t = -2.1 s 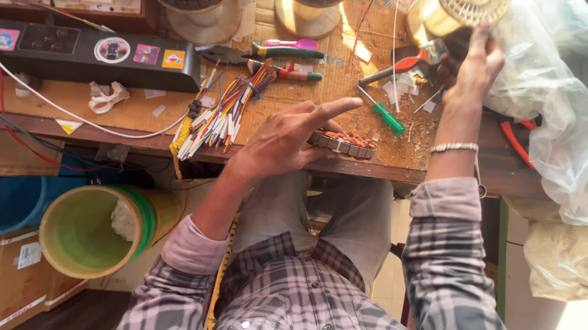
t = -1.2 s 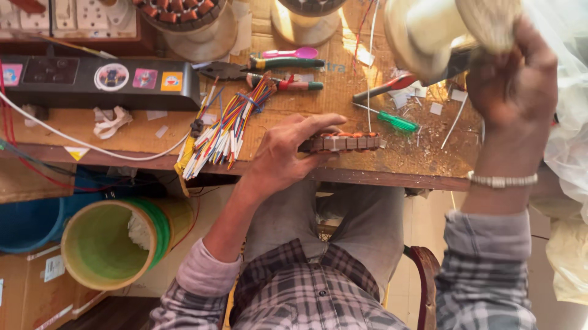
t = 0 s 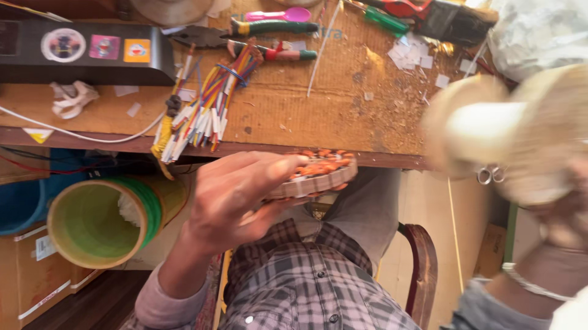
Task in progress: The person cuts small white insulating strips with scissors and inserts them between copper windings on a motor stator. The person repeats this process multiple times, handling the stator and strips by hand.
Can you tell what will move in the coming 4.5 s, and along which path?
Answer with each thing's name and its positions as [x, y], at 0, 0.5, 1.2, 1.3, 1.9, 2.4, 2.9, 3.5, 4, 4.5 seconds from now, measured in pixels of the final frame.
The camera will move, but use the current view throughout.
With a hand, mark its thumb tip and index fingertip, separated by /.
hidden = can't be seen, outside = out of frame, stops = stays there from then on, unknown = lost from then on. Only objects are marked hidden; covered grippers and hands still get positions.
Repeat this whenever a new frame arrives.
round motor stator with copper windings: [311, 178] [327, 156] [342, 114] [343, 109] [338, 102] stops
cream plastic spool: [510, 133] [355, 64] [359, 55] stops
steel scissors: [490, 171] [490, 171] [490, 171] [490, 171] [490, 171] [490, 171] [542, 186] [514, 207] [438, 204] [518, 207]
small white insulating strip: hidden hidden [436, 78] [436, 78] [436, 78] hidden hidden [410, 158] [401, 170] [415, 198]
left hand: [299, 200]/[290, 158] [313, 171]/[300, 114] [347, 130]/[332, 55] [339, 127]/[341, 81] [312, 129]/[269, 86] [404, 142]/[408, 101] [406, 151]/[404, 101] [391, 155]/[393, 149] [383, 162]/[392, 154] [395, 190]/[401, 182]
right hand: [502, 168]/[483, 135] [383, 69]/[377, 40] [485, 90]/[477, 85] [482, 94]/[476, 90] [439, 83]/[439, 69] [487, 165]/[502, 157] [455, 184]/[493, 155] [411, 200]/[420, 189] [376, 229]/[374, 207] [402, 193]/[418, 182]

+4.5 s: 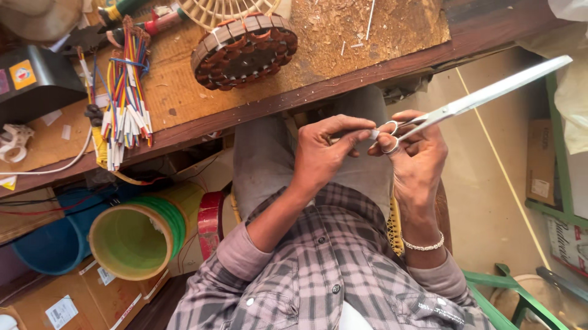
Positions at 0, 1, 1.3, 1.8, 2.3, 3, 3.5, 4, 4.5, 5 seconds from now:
steel scissors: [455, 108] [350, 149] [346, 143] [345, 150] [339, 151] [339, 150] [353, 146] [355, 140] [333, 166] [333, 168]
small white insulating strip: [374, 135] [333, 102] [331, 105] [331, 106] [325, 105] [324, 106] [320, 99] [330, 126] [315, 122] [316, 126]
left hand: [367, 131]/[372, 120] [335, 93]/[338, 93] [331, 95]/[336, 96] [330, 97]/[335, 98] [324, 95]/[328, 96] [322, 96]/[326, 97] [313, 96]/[318, 92] [328, 118]/[335, 105] [321, 111]/[324, 105] [324, 112]/[328, 106]
right hand: [379, 132]/[398, 112] [347, 201]/[337, 166] [348, 205]/[336, 171] [347, 207]/[334, 173] [345, 204]/[331, 175] [343, 204]/[336, 185] [349, 192]/[348, 179] [346, 187]/[346, 160] [346, 213]/[340, 183] [350, 210]/[348, 186]

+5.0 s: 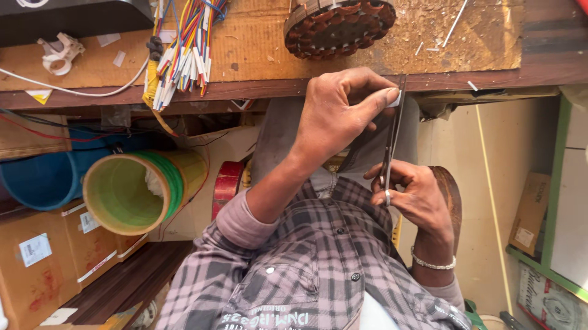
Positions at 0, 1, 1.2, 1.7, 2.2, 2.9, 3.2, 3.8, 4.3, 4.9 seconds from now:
steel scissors: [392, 145] [467, 27] [467, 18] stops
small white insulating strip: [394, 98] [358, 121] [361, 126] [359, 126] [362, 125] [365, 129] [370, 123] [368, 147] [367, 133] [361, 134]
left hand: [392, 93]/[395, 89] [348, 119]/[353, 115] [353, 126]/[353, 120] [354, 123]/[355, 121] [356, 125]/[357, 123] [365, 134]/[362, 123] [364, 129]/[362, 117] [363, 152]/[359, 144] [361, 143]/[354, 142] [349, 137]/[345, 130]
right hand: [370, 202]/[371, 181] [500, 72]/[498, 43] [449, 66]/[439, 41] [362, 131]/[368, 122] [361, 123]/[373, 118] [370, 130]/[376, 123] [377, 121]/[385, 110] [366, 150]/[374, 142] [365, 137]/[378, 130] [359, 141]/[371, 125]

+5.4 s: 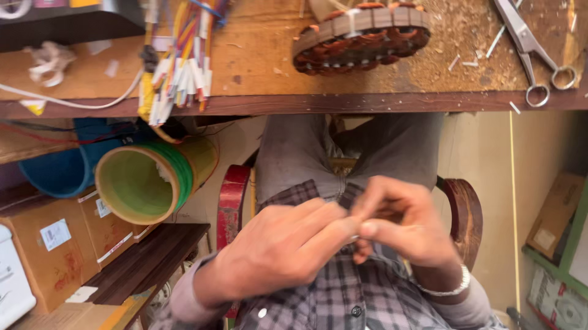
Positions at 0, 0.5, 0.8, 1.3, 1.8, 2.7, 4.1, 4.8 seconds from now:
round motor stator with copper windings: [361, 39] [361, 39] [380, 72] [372, 69] [365, 76] [362, 84] [373, 70] [363, 83]
small white insulating strip: [355, 237] [382, 164] [427, 77] [392, 81] [381, 85] [362, 99] [367, 89] [348, 105]
left hand: [337, 239]/[348, 221] [340, 195]/[339, 153] [379, 99]/[395, 28] [374, 90]/[383, 37] [371, 98]/[371, 39] [352, 103]/[355, 64] [356, 96]/[349, 58] [343, 111]/[346, 71]
right hand: [364, 223]/[366, 218] [389, 168]/[397, 159] [430, 70]/[447, 64] [397, 74]/[405, 78] [387, 82]/[403, 76] [372, 98]/[372, 95] [375, 89]/[369, 94] [339, 109]/[376, 59]

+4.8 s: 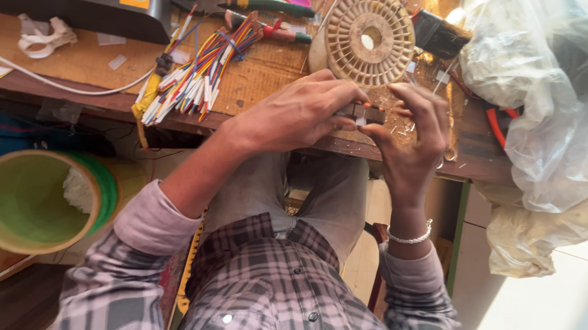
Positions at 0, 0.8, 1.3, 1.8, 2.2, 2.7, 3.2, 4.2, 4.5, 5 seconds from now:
round motor stator with copper windings: [356, 113] [350, 123] [350, 127] [351, 130] [343, 100] [354, 100] [361, 97] [364, 98] [361, 99] [355, 89]
small white insulating strip: [361, 121] [354, 132] [355, 133] [358, 133] hidden hidden hidden hidden hidden hidden
left hand: [352, 126]/[360, 97] [354, 133]/[343, 101] [353, 135]/[343, 108] [355, 137]/[344, 113] [341, 109]/[338, 72] [347, 109]/[349, 76] [368, 110]/[382, 69] [361, 113]/[394, 49] [358, 114]/[391, 40] [351, 106]/[365, 19]
right hand: [355, 122]/[388, 93] [347, 137]/[368, 103] [348, 139]/[366, 112] [353, 137]/[366, 119] [348, 115]/[372, 85] [366, 111]/[396, 80] [361, 119]/[383, 98] [442, 110]/[440, 94] [434, 95]/[436, 79] [402, 135]/[413, 116]

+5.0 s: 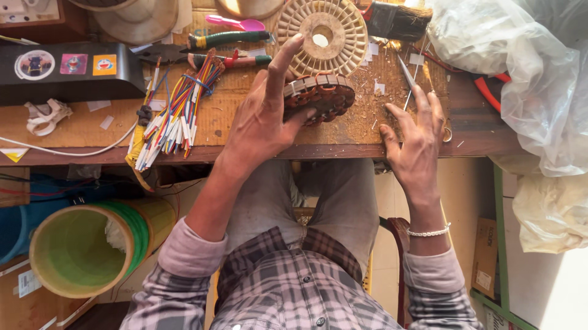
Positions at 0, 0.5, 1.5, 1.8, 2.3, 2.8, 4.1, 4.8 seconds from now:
steel scissors: [415, 92] [415, 92] [415, 92] [426, 112] [423, 133] [357, 189] [363, 184] [344, 186]
small white insulating strip: [379, 88] [379, 88] [358, 116] [356, 130] [351, 148] [349, 152] [336, 145] [340, 150]
left hand: [313, 116]/[289, 39] [316, 110]/[261, 50] [359, 154]/[357, 111] [364, 164]/[354, 123] [351, 153]/[354, 141] [346, 151]/[349, 147] [332, 152]/[332, 136] [335, 149]/[335, 147]
right hand: [383, 128]/[389, 107] [370, 117]/[384, 89] [427, 134]/[429, 127] [427, 146]/[442, 130] [420, 168]/[439, 139] [349, 244]/[335, 213] [346, 231]/[340, 200] [335, 243]/[329, 220]

